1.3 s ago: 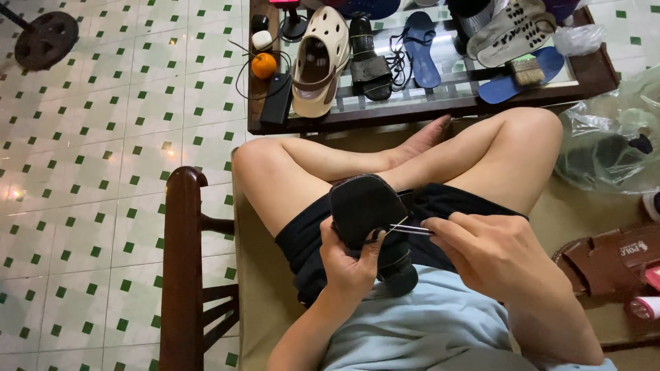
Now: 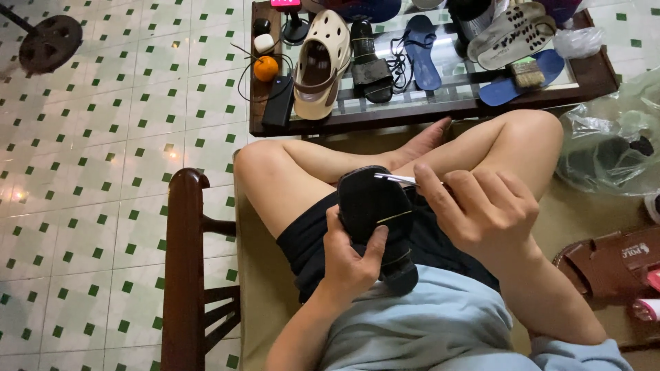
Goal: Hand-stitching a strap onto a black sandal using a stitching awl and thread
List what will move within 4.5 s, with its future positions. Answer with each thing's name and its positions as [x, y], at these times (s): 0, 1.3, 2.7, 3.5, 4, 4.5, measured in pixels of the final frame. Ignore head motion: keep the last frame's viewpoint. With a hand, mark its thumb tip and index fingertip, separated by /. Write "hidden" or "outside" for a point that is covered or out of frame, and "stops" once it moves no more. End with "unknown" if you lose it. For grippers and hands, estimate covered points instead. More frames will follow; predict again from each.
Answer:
metal tweezer-like stitching tool: [398, 179] [412, 210] [413, 211] [446, 172] hidden hidden
thin black strap strip: hidden [371, 181] [383, 151] [420, 162] hidden hidden
left hand: [383, 230]/[358, 213] [370, 217]/[358, 207] [371, 218]/[358, 207] [374, 218]/[357, 210] [372, 219]/[354, 206] [361, 220]/[354, 199]
right hand: [427, 170]/[417, 168] [431, 217]/[426, 213] [431, 217]/[425, 210] [462, 180]/[456, 175] outside [627, 237]/[616, 224]

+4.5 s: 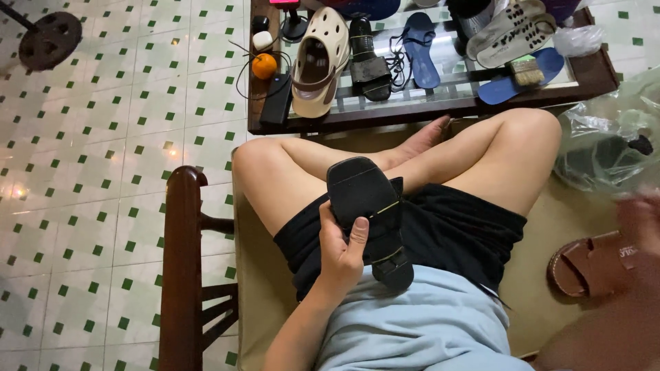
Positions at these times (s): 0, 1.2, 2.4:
left hand: [356, 219]/[350, 198] [347, 227]/[356, 210] [377, 232]/[362, 210]
right hand: [624, 237]/[613, 224] [400, 245]/[386, 235] [398, 255]/[392, 242]

